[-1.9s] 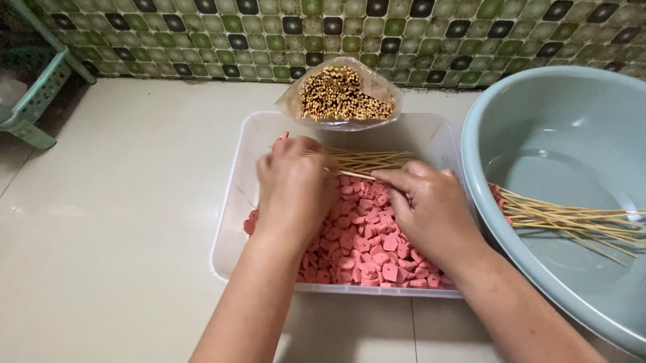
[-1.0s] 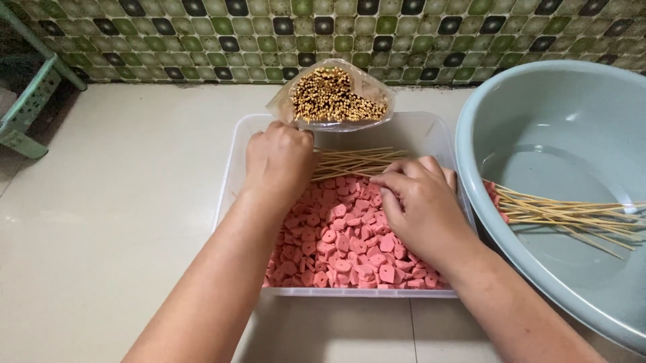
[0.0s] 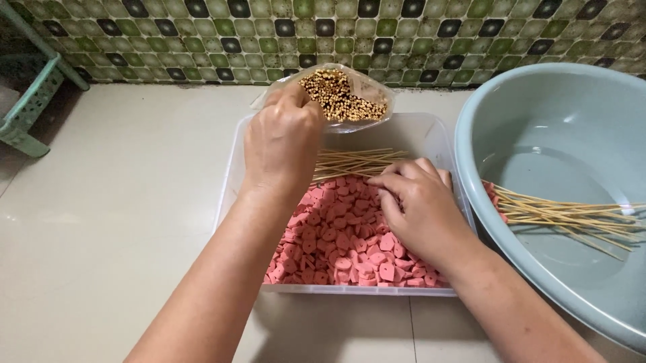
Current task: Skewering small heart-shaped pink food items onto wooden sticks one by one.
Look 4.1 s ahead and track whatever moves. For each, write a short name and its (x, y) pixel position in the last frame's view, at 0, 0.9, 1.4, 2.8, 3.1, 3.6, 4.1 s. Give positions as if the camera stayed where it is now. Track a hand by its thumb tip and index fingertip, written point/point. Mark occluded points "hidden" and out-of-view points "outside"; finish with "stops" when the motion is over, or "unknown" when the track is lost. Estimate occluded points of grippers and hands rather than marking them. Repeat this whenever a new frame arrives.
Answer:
wooden skewer: hidden hidden (279, 176) (357, 183) (357, 181) (362, 176) (354, 174)
pink heart-shaped piece: hidden hidden hidden hidden hidden (353, 209) (294, 156)
left hand: (301, 114)/(303, 118) (327, 138)/(334, 150) (243, 237)/(267, 207) (347, 238)/(363, 235) (353, 244)/(370, 234) (352, 212)/(353, 212) (296, 160)/(301, 171)
right hand: (382, 193)/(372, 187) (388, 189)/(374, 178) (393, 185)/(372, 168) (382, 194)/(368, 180) (383, 195)/(368, 177) (388, 191)/(376, 173) (387, 196)/(363, 171)

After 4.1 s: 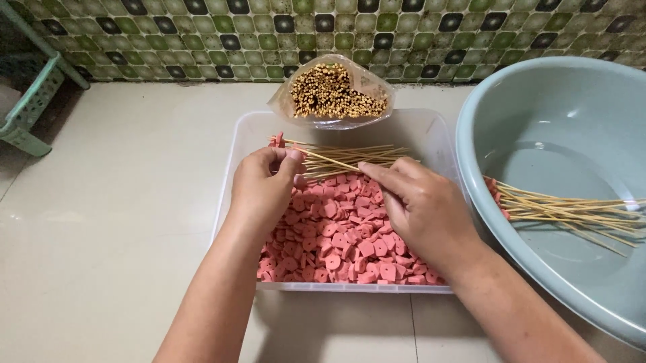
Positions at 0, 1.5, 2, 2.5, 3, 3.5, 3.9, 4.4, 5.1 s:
left hand: (296, 155)/(301, 166) (313, 170)/(315, 150) (288, 152)/(296, 156) (303, 146)/(307, 146) (320, 108)/(323, 108) (322, 108)/(329, 104) (396, 139)/(382, 143) (423, 220)/(425, 216) (367, 128)/(372, 146)
right hand: (388, 191)/(364, 166) (391, 192)/(368, 167) (391, 187)/(376, 164) (384, 188)/(373, 181) (383, 190)/(373, 184) (386, 190)/(379, 189) (427, 150)/(411, 127) (410, 158)/(385, 159) (404, 165)/(384, 155)

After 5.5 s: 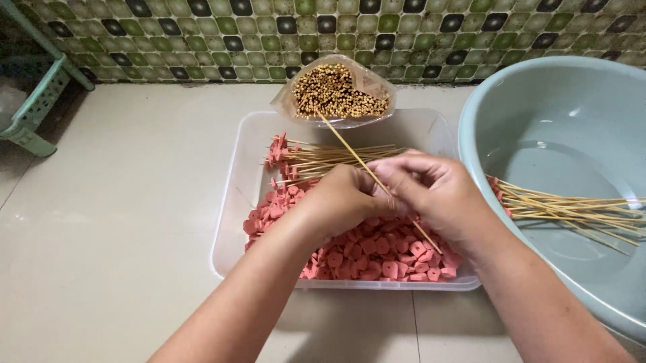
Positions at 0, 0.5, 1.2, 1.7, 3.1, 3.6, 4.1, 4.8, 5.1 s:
wooden skewer: (378, 182) (373, 172) (370, 174) (369, 175) (359, 172) stops
pink heart-shaped piece: hidden hidden hidden hidden (291, 139) (296, 141) (302, 142) (307, 140) (308, 142)
left hand: (399, 209)/(392, 210) (401, 269)/(384, 207) (388, 255)/(380, 229) (386, 254)/(387, 245) (287, 141)/(288, 148) (292, 140)/(288, 145) (305, 151)/(301, 145) (312, 154)/(304, 135) (312, 151)/(306, 136)
right hand: (384, 174)/(371, 174) (383, 180)/(375, 176) (382, 184)/(371, 182) stops

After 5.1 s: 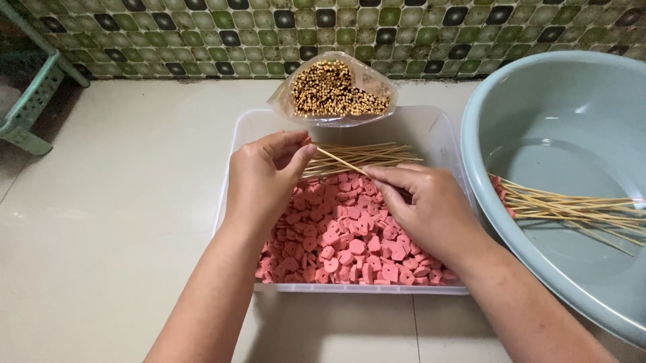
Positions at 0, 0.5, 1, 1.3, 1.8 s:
wooden skewer: (363, 172) (356, 160) hidden hidden hidden
left hand: (311, 151)/(305, 135) (307, 156)/(310, 154) (290, 145)/(296, 145) (338, 125)/(320, 130) (293, 98)/(295, 112)
right hand: (383, 189)/(365, 177) (388, 179)/(373, 166) (381, 191)/(371, 178) (381, 191)/(372, 181) (382, 193)/(372, 184)

